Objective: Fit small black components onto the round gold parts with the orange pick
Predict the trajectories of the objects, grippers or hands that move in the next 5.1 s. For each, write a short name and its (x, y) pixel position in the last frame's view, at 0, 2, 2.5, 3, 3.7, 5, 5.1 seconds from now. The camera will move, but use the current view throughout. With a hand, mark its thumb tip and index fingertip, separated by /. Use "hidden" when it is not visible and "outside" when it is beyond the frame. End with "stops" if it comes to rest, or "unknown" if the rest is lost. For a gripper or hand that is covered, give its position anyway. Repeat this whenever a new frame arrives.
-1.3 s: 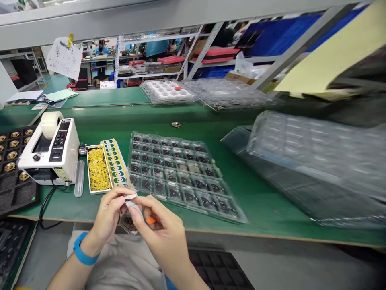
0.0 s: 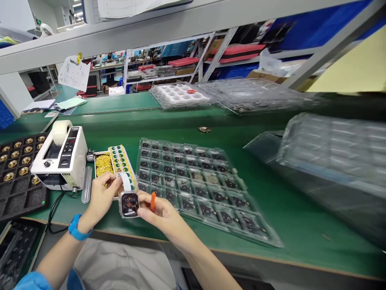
smartwatch with white strap: (129, 203) (127, 162) stops
orange pick: (153, 202) hidden (166, 162) (149, 161) (134, 152) (139, 187) (138, 184)
round gold watch case: hidden hidden hidden (67, 178) (111, 158) (122, 167) (122, 167)
left hand: (121, 177)/(119, 189) (28, 184)/(27, 186) (14, 168)/(10, 172) (75, 172)/(72, 172) (111, 152)/(110, 153) (120, 167)/(120, 161) (121, 167)/(122, 161)

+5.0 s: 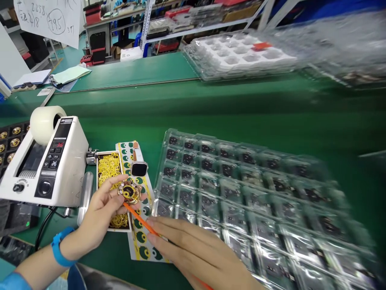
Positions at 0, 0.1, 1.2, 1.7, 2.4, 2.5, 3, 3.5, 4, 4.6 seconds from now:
orange pick: (158, 236) (158, 235) (234, 241) (162, 229) (179, 227) (200, 230) (137, 229) (140, 226) (134, 254) (126, 227)
round gold watch case: (130, 192) (130, 192) (129, 212) (135, 209) (133, 206) (122, 191) (107, 178) (108, 179) (108, 178) (103, 176)
left hand: (128, 194)/(128, 178) (129, 195)/(130, 179) (142, 219)/(138, 207) (138, 222)/(145, 198) (133, 214)/(141, 191) (123, 200)/(128, 181) (114, 185)/(106, 166) (116, 187)/(110, 168) (116, 185)/(110, 167) (112, 184)/(105, 165)
right hand: (168, 249)/(143, 240) (170, 248)/(149, 238) (227, 234)/(187, 223) (152, 212)/(145, 210) (154, 215)/(157, 231) (160, 215)/(166, 232) (141, 224)/(132, 228) (135, 219)/(134, 231) (125, 231)/(122, 238) (130, 214)/(123, 216)

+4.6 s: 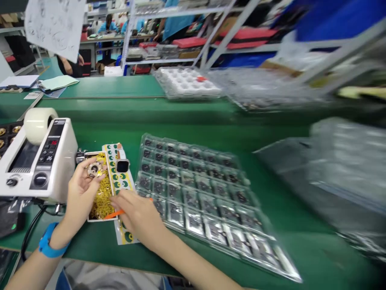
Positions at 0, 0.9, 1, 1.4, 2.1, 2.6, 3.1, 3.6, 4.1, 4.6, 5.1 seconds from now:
orange pick: (115, 214) (225, 170) (225, 169) (183, 160) (151, 183) (147, 184) (141, 185) (137, 185) (138, 196) (160, 170) (138, 206)
round gold watch case: (95, 169) (95, 169) (96, 169) (109, 179) (125, 186) (125, 187) (125, 187) (121, 187) (119, 188) (113, 184) (119, 189)
left hand: (104, 175)/(96, 160) (99, 172)/(93, 161) (101, 172)/(94, 162) (113, 179)/(110, 168) (126, 195)/(129, 177) (126, 195)/(131, 178) (125, 195)/(131, 178) (127, 186)/(125, 181) (116, 189)/(120, 193) (119, 179)/(111, 179) (128, 186)/(117, 188)
right hand: (118, 202)/(112, 206) (228, 172)/(231, 166) (226, 172)/(230, 167) (179, 159)/(168, 161) (132, 182)/(131, 190) (132, 184)/(131, 191) (132, 184)/(128, 190) (127, 185)/(125, 184) (131, 189)/(126, 190) (145, 161)/(137, 170) (126, 188)/(123, 190)

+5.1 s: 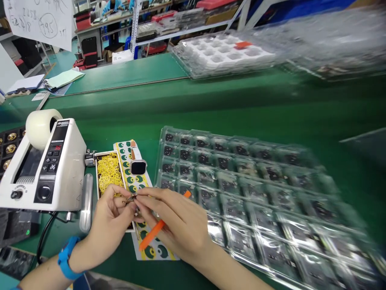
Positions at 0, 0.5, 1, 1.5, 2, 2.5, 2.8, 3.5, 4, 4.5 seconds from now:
orange pick: (159, 226) (160, 232) (159, 228) (179, 219) (172, 257) (159, 224) (157, 225) (157, 222) (183, 219) (173, 236)
left hand: (144, 202)/(130, 200) (138, 205)/(137, 199) (134, 205)/(137, 200) (136, 196)/(123, 195) (138, 195)/(127, 192) (132, 202)/(138, 189) (131, 203)/(138, 191) (131, 200)/(134, 196) (135, 204)/(128, 199) (134, 209)/(128, 209)
right hand: (142, 202)/(138, 203) (145, 208)/(137, 204) (144, 205)/(138, 204) (152, 196)/(154, 196) (148, 212)/(140, 213) (141, 199)/(137, 198) (139, 200)/(135, 199) (138, 198)/(137, 202) (150, 197)/(143, 202) (140, 207)/(139, 216)

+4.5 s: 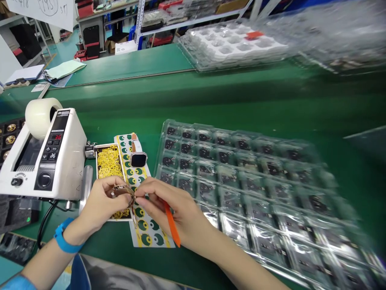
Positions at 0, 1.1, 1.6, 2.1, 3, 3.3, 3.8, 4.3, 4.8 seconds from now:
orange pick: (171, 223) hidden hidden (160, 193) (162, 243) (176, 237) (177, 188) (185, 190) (183, 190)
round gold watch case: (125, 194) hidden hidden (133, 192) (130, 207) (130, 212) (149, 210) (165, 207) (161, 202)
piece of clear tape: hidden hidden hidden hidden (28, 214) (32, 228) (137, 201) (152, 196) hidden

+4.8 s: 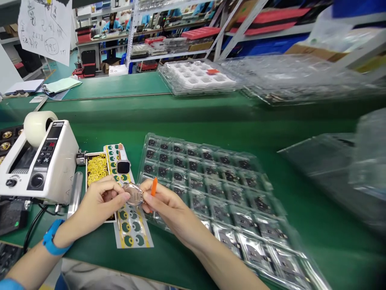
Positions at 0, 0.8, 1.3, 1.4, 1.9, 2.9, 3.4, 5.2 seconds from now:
orange pick: (154, 188) (155, 189) (149, 194) (148, 195) (141, 200) (119, 128) (132, 162) hidden
round gold watch case: (133, 194) (133, 197) (126, 209) (125, 211) (120, 209) (119, 148) (119, 127) hidden
left hand: (129, 193)/(123, 205) (122, 189)/(127, 190) (146, 216)/(144, 201) (146, 218)/(143, 203) (141, 215)/(137, 193) (113, 185)/(118, 190) (113, 184)/(119, 189) (3, 242)/(10, 236)
right hand: (144, 191)/(141, 200) (144, 192)/(142, 201) (138, 201)/(136, 207) (138, 203)/(132, 205) (131, 202)/(125, 199) (120, 134)/(123, 130) (137, 164)/(133, 167) unknown

